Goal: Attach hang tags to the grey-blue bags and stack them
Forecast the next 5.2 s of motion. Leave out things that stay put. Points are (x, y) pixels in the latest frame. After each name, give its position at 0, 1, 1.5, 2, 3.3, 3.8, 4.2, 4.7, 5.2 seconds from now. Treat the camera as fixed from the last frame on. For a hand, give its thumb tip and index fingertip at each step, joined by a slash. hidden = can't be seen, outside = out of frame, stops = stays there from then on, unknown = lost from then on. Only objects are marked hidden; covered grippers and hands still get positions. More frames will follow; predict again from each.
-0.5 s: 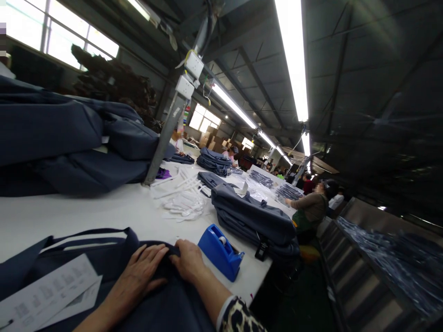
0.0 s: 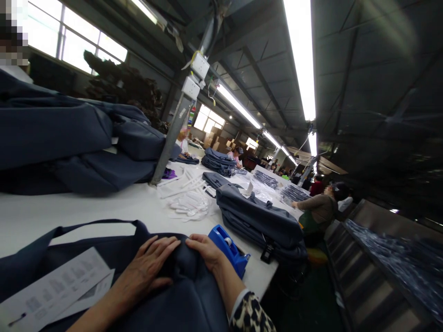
grey-blue bag with hang tags: (125, 286) (126, 303) (121, 312) outside hidden hidden outside hidden hidden
left hand: (171, 271)/(179, 245) (169, 253)/(176, 255) (191, 262)/(196, 269) outside unknown
right hand: (185, 242)/(186, 246) (204, 283)/(204, 253) (216, 297)/(208, 300) unknown

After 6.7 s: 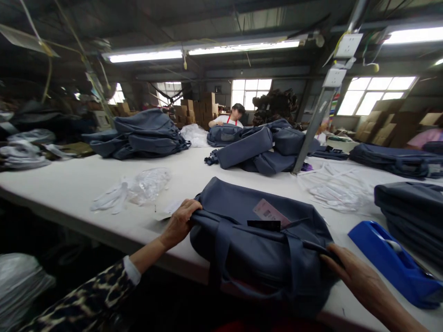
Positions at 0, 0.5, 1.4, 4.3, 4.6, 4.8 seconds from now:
grey-blue bag with hang tags: (262, 240) (264, 240) (262, 241) hidden (245, 227) (244, 227)
right hand: (324, 254)/(325, 249) (254, 243)/(258, 239) (236, 283)/(238, 240) unknown

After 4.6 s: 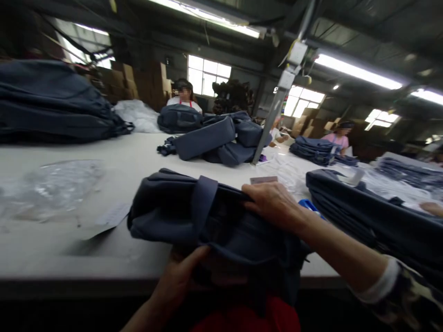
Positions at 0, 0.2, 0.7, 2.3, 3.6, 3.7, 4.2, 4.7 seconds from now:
grey-blue bag with hang tags: (218, 226) (216, 226) (226, 215) (227, 207) (243, 207) (243, 211) (246, 205) (237, 200)
left hand: (206, 239)/(202, 230) (213, 256)/(220, 254) (221, 245)/(232, 236) (234, 224)/(239, 218) (226, 228)/(238, 214) (210, 232)/(222, 211) (195, 199)/(199, 198) (192, 211)/(199, 209)
right hand: (239, 204)/(243, 201) (241, 205)/(243, 207) (240, 221)/(240, 218) (257, 241)/(262, 230) (216, 238)/(211, 229) (214, 240)/(209, 228) (209, 238)/(203, 223) unknown

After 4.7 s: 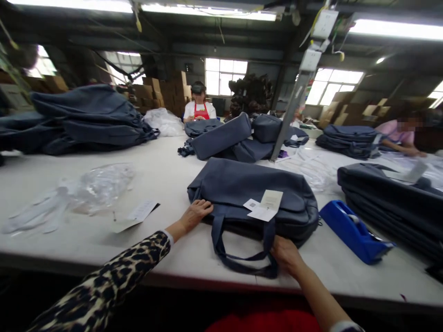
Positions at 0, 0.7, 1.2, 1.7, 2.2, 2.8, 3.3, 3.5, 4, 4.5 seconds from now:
grey-blue bag with hang tags: (253, 201) (248, 200) (248, 201) (250, 200) (278, 213) (311, 243) (324, 247) (329, 262) (327, 251) (283, 224)
left hand: (207, 211)/(213, 209) (214, 220)/(225, 215) (212, 222)/(226, 215) (211, 221)/(226, 214) (252, 225)/(264, 195) (306, 207)/(298, 191) (311, 205)/(301, 191) (317, 207)/(301, 194) unknown

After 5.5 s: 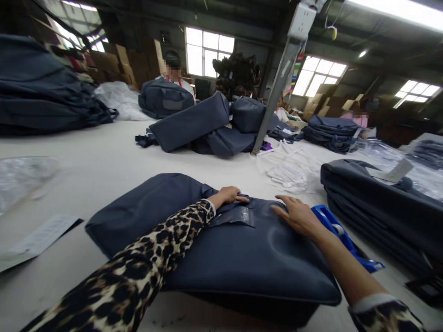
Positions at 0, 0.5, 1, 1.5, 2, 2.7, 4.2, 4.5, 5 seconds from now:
grey-blue bag with hang tags: (215, 242) (203, 243) (202, 248) (196, 247) (200, 235) (203, 249) (217, 259) (232, 262) (234, 263)
left hand: (249, 201)/(239, 199) (249, 198)/(240, 197) (249, 197)/(238, 197) (248, 198)/(240, 194) (262, 218)/(265, 205) (223, 302)/(250, 272) (244, 314)/(268, 294) (249, 331)/(267, 291) (166, 279)/(188, 263)
right hand: (272, 208)/(274, 201) (263, 233)/(263, 213) (262, 234)/(261, 215) (260, 235)/(260, 216) (263, 234)/(263, 216) (257, 321)/(269, 273) (335, 298)/(326, 288) (272, 324)/(268, 290) (283, 304)/(275, 289)

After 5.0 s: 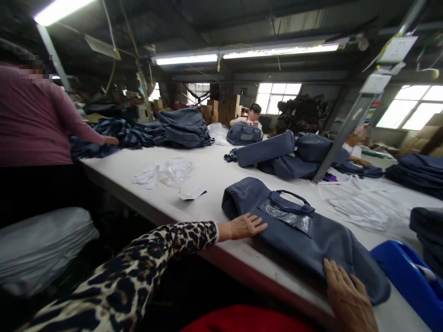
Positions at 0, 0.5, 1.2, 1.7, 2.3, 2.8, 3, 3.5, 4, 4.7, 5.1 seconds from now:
grey-blue bag with hang tags: (298, 235) (297, 241) (277, 229) (277, 228) (275, 224) (272, 225) (270, 224) (267, 224) (269, 226) (270, 229) (266, 228)
left hand: (255, 227)/(266, 226) (278, 266)/(279, 259) (228, 211)/(230, 215) (229, 210)/(232, 216) (226, 217)/(223, 220) (224, 221)/(218, 220) (224, 219)/(224, 218) (229, 226)/(227, 223) (220, 229)/(220, 226) (229, 220)/(231, 222) (221, 214)/(218, 217)
right hand: (336, 285)/(330, 259) (293, 286)/(290, 252) (269, 249)/(264, 236) (270, 257)/(259, 238) (267, 250)/(259, 235) (239, 223)/(234, 213) (240, 222)/(236, 211) (241, 229)/(235, 215) (242, 240)/(234, 224) (241, 238)/(230, 223) (239, 238)/(228, 224)

